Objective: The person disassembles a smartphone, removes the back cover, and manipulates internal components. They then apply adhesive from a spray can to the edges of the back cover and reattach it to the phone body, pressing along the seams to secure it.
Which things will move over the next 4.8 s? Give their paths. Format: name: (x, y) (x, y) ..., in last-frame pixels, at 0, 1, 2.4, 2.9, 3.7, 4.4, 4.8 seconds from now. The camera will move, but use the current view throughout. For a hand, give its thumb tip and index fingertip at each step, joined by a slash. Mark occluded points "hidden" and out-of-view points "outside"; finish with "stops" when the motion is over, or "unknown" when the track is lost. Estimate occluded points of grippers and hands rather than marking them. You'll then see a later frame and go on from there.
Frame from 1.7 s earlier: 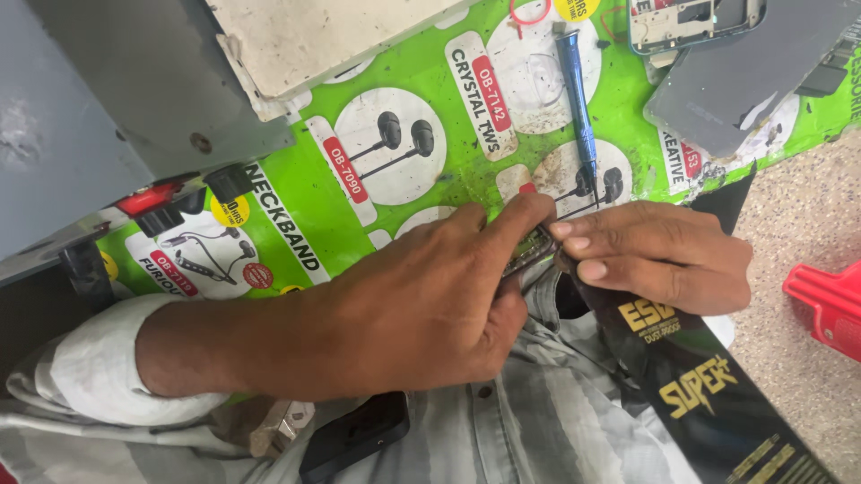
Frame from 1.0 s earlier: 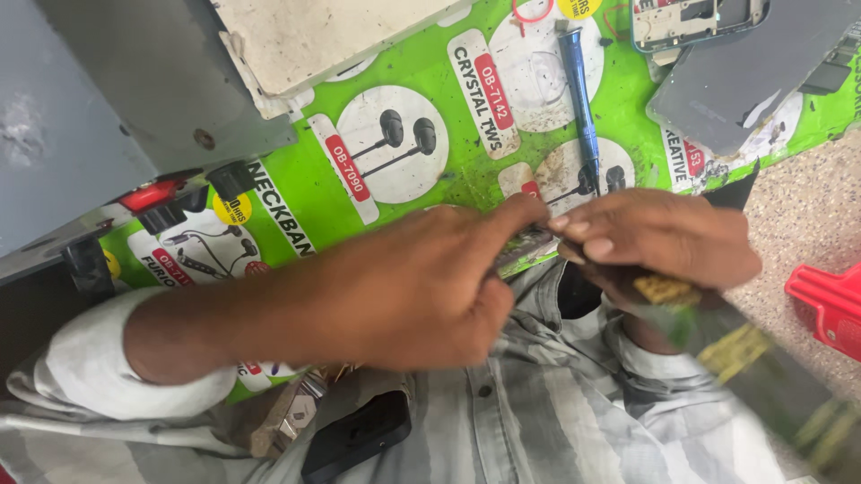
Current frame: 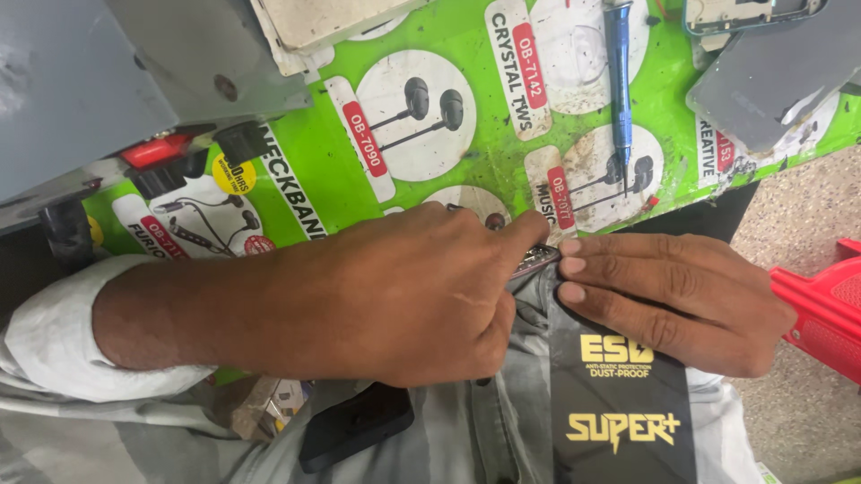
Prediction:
black smartphone: (527, 259) (509, 246) (528, 269) (531, 251) (515, 249) (518, 264) (518, 269)
black plastic sheet with gold lettering: (622, 410) (609, 399) (645, 411) (838, 202) (800, 192) (755, 325) (747, 306)
left hand: (493, 298)/(511, 240) (488, 304)/(509, 239) (491, 292)/(503, 254) (508, 316)/(549, 216) (510, 283)/(560, 223) (495, 291)/(543, 235) (496, 297)/(534, 245)
right hand: (583, 311)/(579, 276) (579, 311)/(557, 284) (619, 322)/(567, 290) (630, 240)/(624, 224) (611, 254)/(632, 223) (629, 284)/(598, 228) (642, 288)/(598, 229)

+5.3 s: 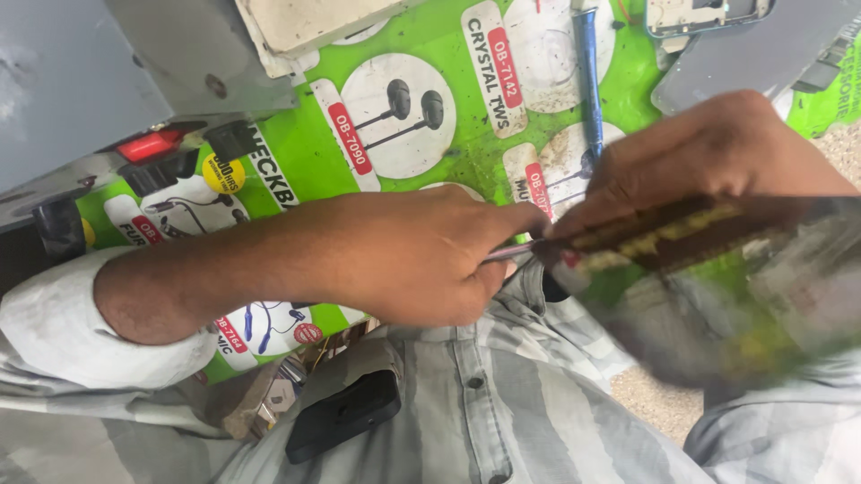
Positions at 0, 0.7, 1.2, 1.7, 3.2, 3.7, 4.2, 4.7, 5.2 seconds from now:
black smartphone: (503, 253) (588, 149) (505, 122) (525, 151) (493, 136) (487, 137) (509, 148) (523, 154) (538, 158)
black plastic sheet with gold lettering: (720, 282) (813, 124) (747, 186) (742, 196) (723, 199) (723, 214) (712, 204) (714, 202) (713, 162)
left hand: (496, 272)/(528, 234) outside/(581, 31) outside (390, 20)/(517, 61) (323, 2)/(511, 57) (327, 13)/(503, 49) (390, 15)/(541, 80) (441, 21)/(533, 62) (455, 31)/(530, 65)
right hand: (622, 261)/(572, 220) (681, 229)/(684, 229) (572, 252)/(595, 233) (567, 264)/(595, 247) (590, 254)/(614, 225) (587, 255)/(599, 234) (580, 265)/(598, 242) (574, 267)/(600, 232) (592, 259)/(605, 245)

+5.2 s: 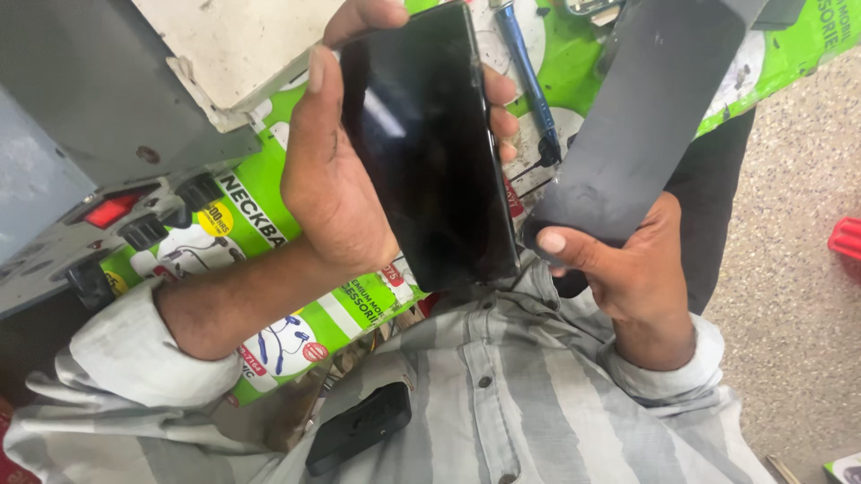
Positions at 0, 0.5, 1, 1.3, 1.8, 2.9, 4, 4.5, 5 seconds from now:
black smartphone: (430, 148) (423, 147) (437, 149) (444, 158) (450, 166) (447, 168) (455, 169) (420, 165) (401, 153)
black plastic sheet with gold lettering: (643, 114) (708, 146) (696, 152) (697, 151) (659, 126) (671, 166) (637, 133) (564, 106) (549, 84)
left hand: (308, 53)/(401, 65) (311, 131)/(374, 75) (362, 117)/(395, 73) (414, 133)/(406, 72) (470, 134)/(430, 68) (473, 123)/(433, 64) (476, 126)/(450, 59) (412, 98)/(451, 79) (350, 57)/(429, 48)
right hand: (545, 234)/(558, 218) (528, 246)/(552, 221) (535, 245)/(549, 224) (531, 247)/(548, 234) (534, 246)/(552, 218) (530, 248)/(545, 222) (560, 246)/(565, 205) (615, 72)/(621, 12) outside

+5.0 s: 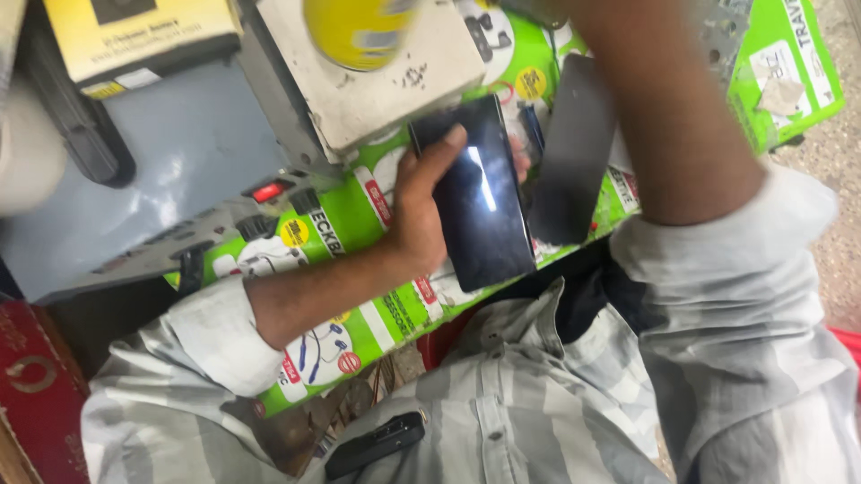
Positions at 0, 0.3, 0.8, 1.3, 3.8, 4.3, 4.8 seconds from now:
black smartphone: (475, 192) (459, 184) (452, 174) (452, 179) (462, 194) stops
black plastic sheet with gold lettering: (574, 151) (564, 140) (552, 142) (543, 145) (568, 162) (579, 154) (636, 144)
yellow spray can: (358, 24) (806, 201) (664, 299) (600, 302) hidden hidden hidden
left hand: (455, 130)/(496, 130) (433, 119)/(479, 108) (402, 111)/(469, 113) (381, 109)/(464, 114) (381, 119)/(484, 133) (379, 118)/(476, 137) (382, 115)/(472, 134)
right hand: (478, 72)/(474, 9) outside (776, 258)/(739, 172) (584, 265)/(618, 217) unknown

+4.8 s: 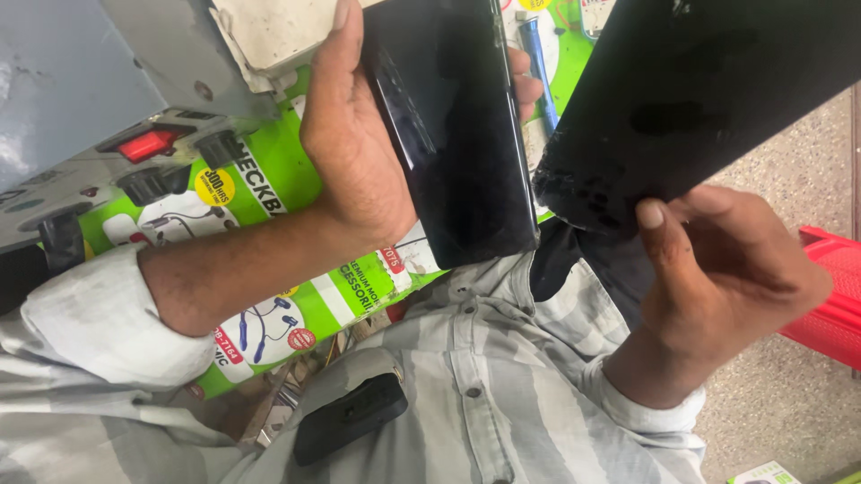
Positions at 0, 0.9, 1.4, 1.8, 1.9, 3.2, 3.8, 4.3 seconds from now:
black smartphone: (453, 128) (454, 130) (446, 161) (424, 131) (422, 126) (438, 122) stops
black plastic sheet with gold lettering: (673, 87) (588, 96) (550, 184) (563, 77) (559, 73) (574, 85) (575, 83) (584, 86)
left hand: (342, 5)/(469, 46) (343, 8)/(480, 53) (337, 18)/(445, 16) (315, 12)/(450, 38) (311, 0)/(448, 30) (340, 8)/(462, 38) (339, 7)/(466, 39) (339, 3)/(474, 39)
right hand: (647, 208)/(685, 201) (680, 157)/(647, 127) outside unknown

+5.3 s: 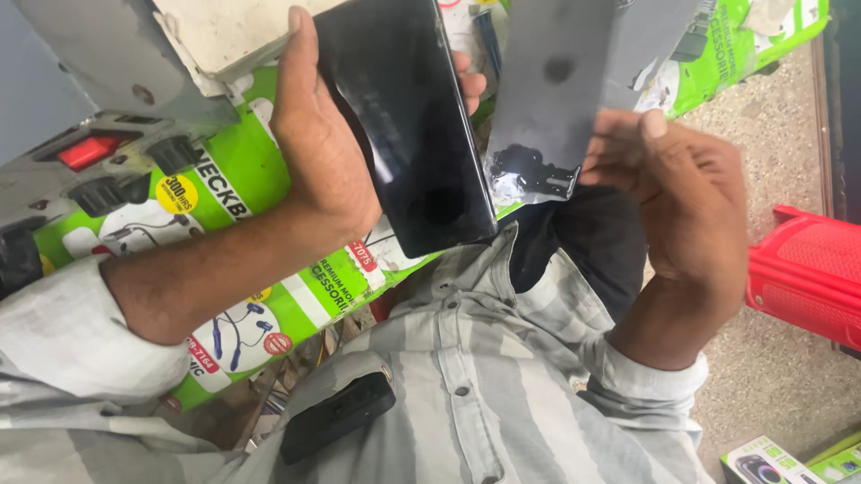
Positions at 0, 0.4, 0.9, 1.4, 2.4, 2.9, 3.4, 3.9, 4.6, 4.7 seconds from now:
black smartphone: (406, 121) (410, 125) (411, 133) (421, 141) (433, 146) (437, 161) (438, 163) (440, 169) (434, 169) (433, 168)
black plastic sheet with gold lettering: (552, 81) (581, 83) (581, 97) (577, 99) (599, 123) (616, 164) (615, 166) (602, 144) (585, 177) (591, 185)
left hand: (290, 14)/(426, 42) (298, 12)/(428, 48) (302, 23)/(427, 62) (314, 22)/(445, 64) (349, 33)/(455, 87) (359, 51)/(460, 97) (454, 109)/(468, 103) (472, 140)/(461, 78) (457, 135)/(464, 97) (460, 132)/(466, 98)
right hand: (656, 120)/(602, 128) (609, 155)/(619, 121) (601, 177)/(615, 138) (527, 209)/(536, 197) (515, 223)/(522, 216) (508, 236)/(517, 224) (507, 235)/(515, 221) (503, 233)/(513, 211) (511, 239)/(521, 202) (509, 239)/(521, 197)

